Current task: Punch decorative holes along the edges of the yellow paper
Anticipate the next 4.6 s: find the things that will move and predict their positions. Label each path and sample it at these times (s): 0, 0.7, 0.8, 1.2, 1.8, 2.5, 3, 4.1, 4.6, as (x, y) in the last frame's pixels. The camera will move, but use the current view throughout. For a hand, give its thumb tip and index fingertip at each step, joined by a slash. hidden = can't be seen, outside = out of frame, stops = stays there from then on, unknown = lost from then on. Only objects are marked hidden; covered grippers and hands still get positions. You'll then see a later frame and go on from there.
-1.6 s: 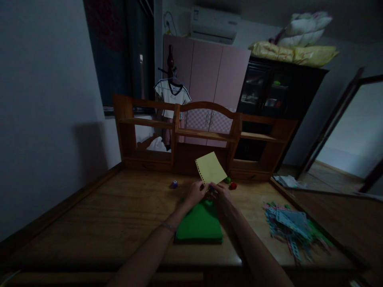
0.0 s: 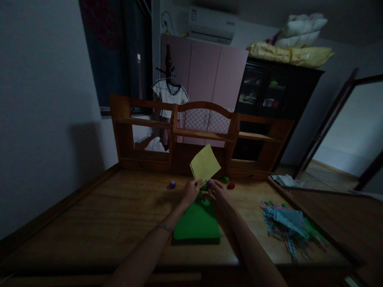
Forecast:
right hand: (212, 183)/(210, 182) (213, 181)/(211, 184) (213, 181)/(211, 185) (213, 181)/(212, 184) (212, 183)/(210, 185) (212, 184)/(210, 187) (221, 178)/(216, 183) (213, 183)/(215, 183) (217, 179)/(213, 184)

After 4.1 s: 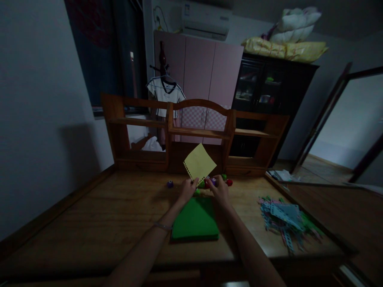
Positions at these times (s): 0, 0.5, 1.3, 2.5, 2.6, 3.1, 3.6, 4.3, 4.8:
yellow paper sheet: (200, 163) (196, 161) (192, 160) (193, 161) (198, 162) (211, 163) (227, 165) stops
purple craft punch: (214, 181) (212, 182) hidden (213, 190) stops
purple craft punch: (170, 184) (170, 184) (170, 184) (170, 184) (170, 184) (170, 184) (170, 184) (178, 182) (183, 181)
left hand: (199, 179)/(198, 185) (196, 177)/(195, 184) (195, 176)/(194, 184) (194, 176)/(194, 185) (196, 178)/(196, 185) (198, 178)/(199, 184) (188, 175)/(189, 175) (179, 184)/(178, 175) (188, 180)/(185, 176)
right hand: (210, 181)/(212, 180) (214, 176)/(210, 181) (212, 180)/(214, 182) (212, 182)/(214, 183) (217, 175)/(213, 177) unknown

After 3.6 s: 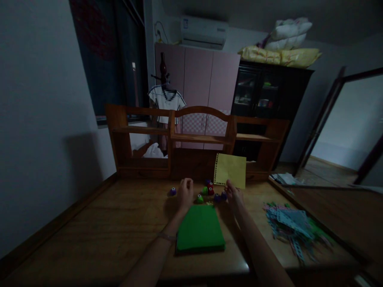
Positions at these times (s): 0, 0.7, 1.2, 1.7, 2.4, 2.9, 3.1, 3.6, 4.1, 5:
yellow paper sheet: (230, 171) (228, 170) (228, 170) (225, 170) (213, 173) (205, 175) (199, 172) (189, 170) (190, 172) (196, 173)
purple craft punch: (173, 191) (181, 189) (187, 188) (190, 187) hidden hidden hidden hidden hidden hidden
left hand: (191, 182)/(193, 182) (182, 191)/(181, 182) (191, 187)/(188, 183) (195, 182)/(195, 182) (204, 186)/(204, 187) (204, 189)/(202, 195) (200, 184)/(198, 192) (200, 185)/(197, 189) (202, 187)/(200, 191) (202, 188)/(201, 189)
right hand: (230, 181)/(230, 187) (228, 182)/(229, 185) (228, 182)/(228, 185) (226, 182)/(226, 186) (219, 185)/(217, 189) (231, 180)/(224, 183) (230, 183)/(226, 182) (213, 194)/(210, 188) (217, 187)/(218, 184) (212, 190)/(212, 183)

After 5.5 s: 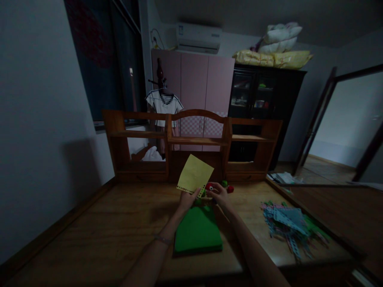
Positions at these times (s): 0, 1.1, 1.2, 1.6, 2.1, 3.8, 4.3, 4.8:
right hand: (208, 192)/(209, 185) (210, 188)/(209, 191) (210, 188)/(209, 192) (209, 189)/(209, 194) (209, 190)/(208, 194) (209, 190)/(208, 194) (209, 190)/(210, 194) (207, 190)/(206, 193)

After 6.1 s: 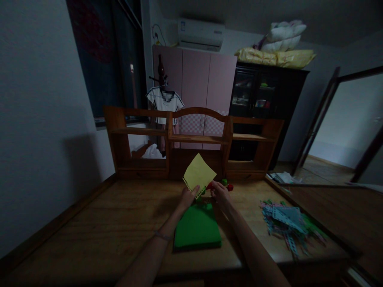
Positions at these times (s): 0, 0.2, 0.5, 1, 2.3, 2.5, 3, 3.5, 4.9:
yellow paper sheet: (199, 174) (199, 175) (198, 174) (193, 171) (199, 183) (199, 183) (198, 184) (200, 182) (199, 180)
left hand: (199, 186)/(199, 183) (200, 186)/(199, 182) (201, 187)/(201, 184) (200, 185)/(200, 187) (204, 191)/(206, 188) (204, 191)/(206, 189) (204, 192)/(206, 190) (199, 185)/(200, 183) (202, 186)/(205, 188)
right hand: (214, 183)/(211, 184) (213, 183)/(211, 184) (212, 184)/(209, 185) (218, 182)/(215, 183) (208, 189)/(207, 190) (208, 190)/(206, 190) (208, 191)/(205, 190) (213, 185)/(212, 189) (215, 183)/(215, 188)

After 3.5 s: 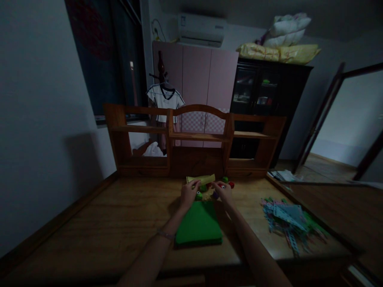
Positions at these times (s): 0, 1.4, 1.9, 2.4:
yellow paper sheet: (201, 180) (200, 177) (204, 175) (186, 166)
left hand: (199, 183)/(201, 181) (203, 183)/(206, 186) (205, 187)/(205, 191) (197, 180)/(198, 182)
right hand: (214, 183)/(213, 187) (216, 180)/(216, 186) (224, 178)/(219, 185) (215, 181)/(214, 176)

